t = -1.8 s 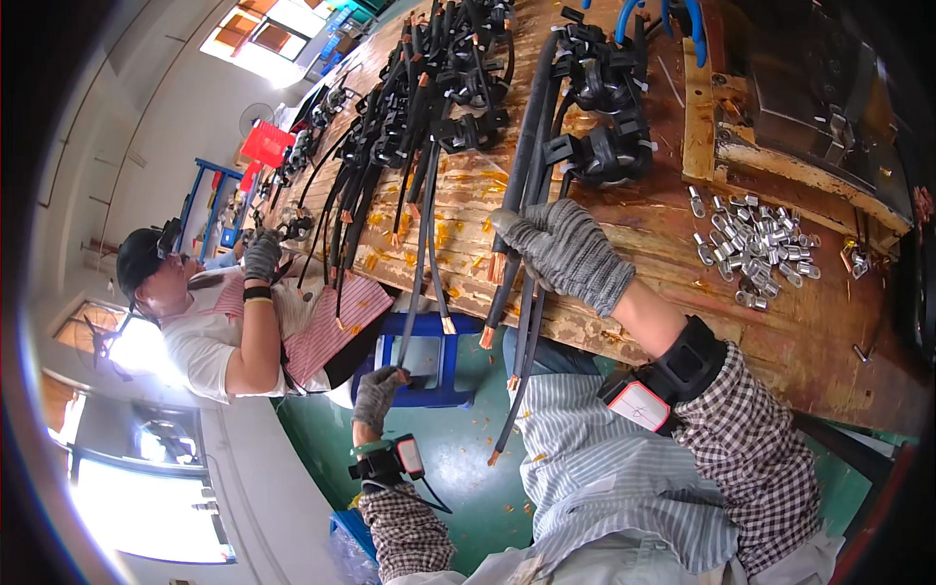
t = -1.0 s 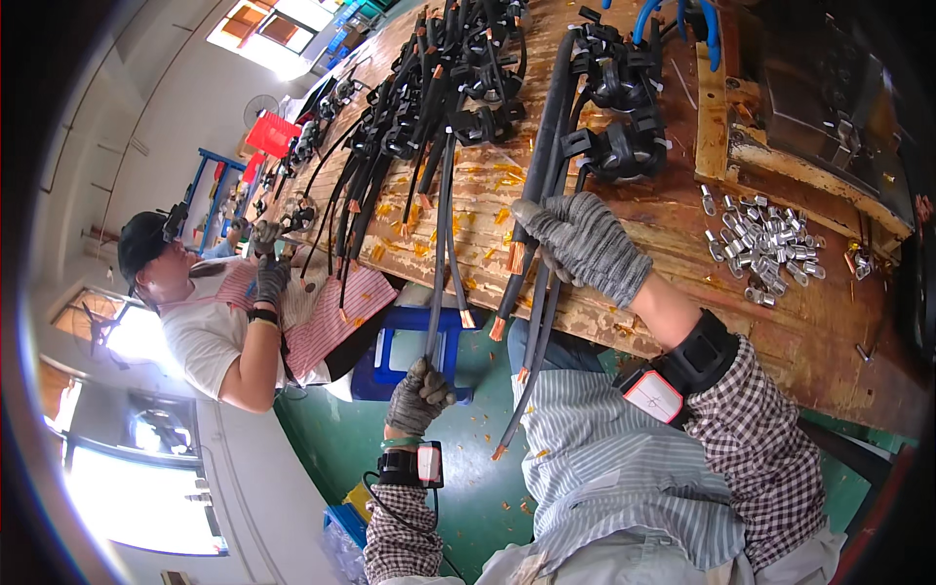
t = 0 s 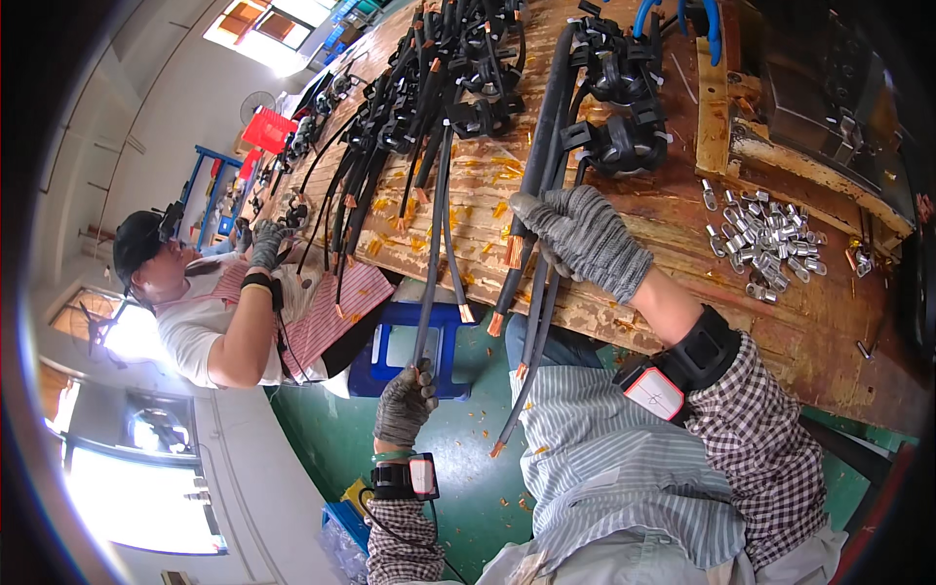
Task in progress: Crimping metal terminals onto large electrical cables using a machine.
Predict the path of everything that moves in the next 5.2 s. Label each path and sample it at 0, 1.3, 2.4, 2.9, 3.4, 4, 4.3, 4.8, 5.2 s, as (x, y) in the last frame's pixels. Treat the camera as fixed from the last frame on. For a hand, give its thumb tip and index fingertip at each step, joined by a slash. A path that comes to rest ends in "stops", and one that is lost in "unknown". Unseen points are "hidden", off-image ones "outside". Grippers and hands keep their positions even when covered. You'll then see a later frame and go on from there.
black cable assembly with plastic clamp: (471, 118) (473, 117) (473, 125) (471, 124) (467, 124) (503, 53) outside (596, 20) (596, 15)
left hand: (402, 368)/(423, 361) (443, 367)/(441, 390) (427, 381)/(436, 394) (393, 227)/(382, 201) (476, 152)/(463, 118) (515, 77)/(496, 50) (548, 7)/outside (582, 36)/(576, 42) (597, 44)/(594, 49)
right hand: (512, 202)/(528, 238) (511, 202)/(525, 238) (507, 213)/(524, 244) (543, 295)/(593, 296) (544, 300)/(581, 306) (546, 311)/(568, 310) (554, 324)/(574, 321) (556, 328)/(573, 320) (547, 357)/(549, 324)

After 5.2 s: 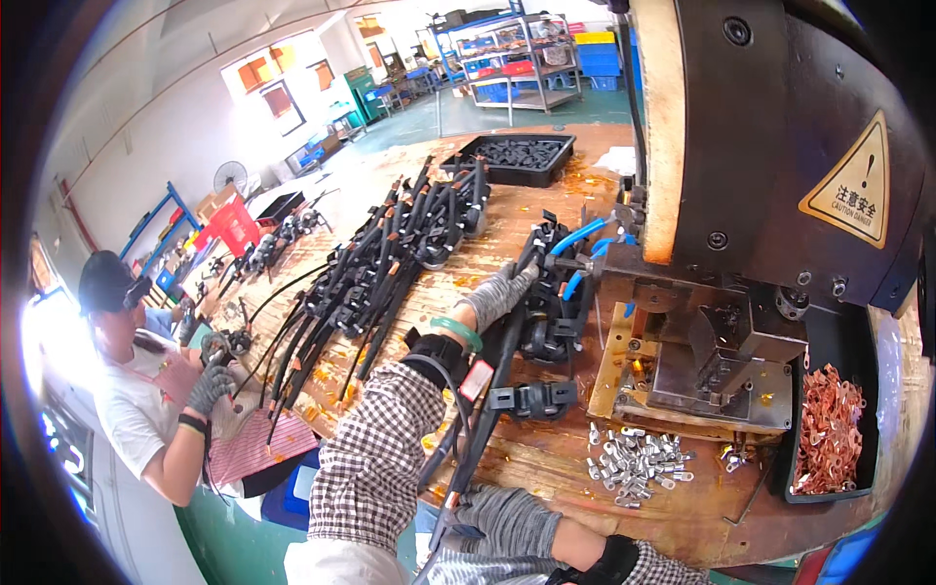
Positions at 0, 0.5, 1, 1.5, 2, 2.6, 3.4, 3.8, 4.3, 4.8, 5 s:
black cable assembly with plastic clamp: (431, 249) (431, 249) (435, 252) (435, 249) (479, 254) (459, 259) (534, 249) stops
black cable assembly with plastic clamp: (467, 219) (467, 219) (467, 219) (467, 219) (467, 219) (467, 219) (467, 219) (467, 219) (502, 200) (497, 196) (540, 204)
left hand: (537, 278)/(534, 275) (403, 336)/(399, 323) (390, 355)/(372, 334) (387, 343)/(372, 338) (441, 343)/(413, 329) (450, 293)/(433, 288) (514, 287)/(509, 267) (510, 248)/(501, 262) (474, 275)/(466, 256) (492, 228)/(481, 220) (538, 221)/(535, 205)
right hand: (455, 537)/(458, 511) (470, 573)/(475, 572) (472, 570)/(475, 562) (465, 572)/(474, 568) (467, 574)/(472, 567) (462, 569)/(475, 564) (465, 575)/(469, 566) (472, 571)/(477, 561) (468, 569)/(466, 562) (462, 571)/(450, 562) (464, 571)/(458, 562)

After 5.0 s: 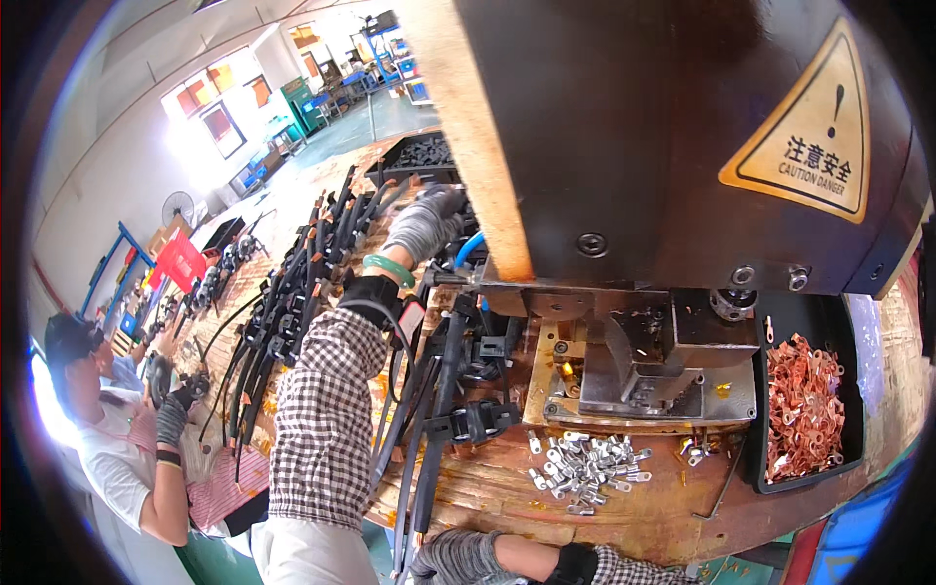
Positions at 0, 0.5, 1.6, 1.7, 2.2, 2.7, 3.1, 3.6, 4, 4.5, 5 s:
black cable assembly with plastic clamp: (446, 205) (444, 210) (426, 225) (430, 227) (445, 228) stops
left hand: (458, 219)/(454, 202) (406, 287)/(389, 264) (433, 261)/(417, 243) (436, 263)/(421, 243) (424, 296)/(402, 266) (282, 369)/(251, 348) (287, 365)/(253, 349) (285, 363)/(270, 347) (294, 387)/(265, 357) (454, 506)/(398, 437) (435, 497)/(401, 433)
right hand: outside/(427, 578) (436, 583)/(427, 571) (422, 584)/(432, 572) outside/(427, 575) outside/(441, 580) outside/(443, 579) outside/(451, 577) outside/(448, 576) outside/(444, 578) outside/(458, 582) outside

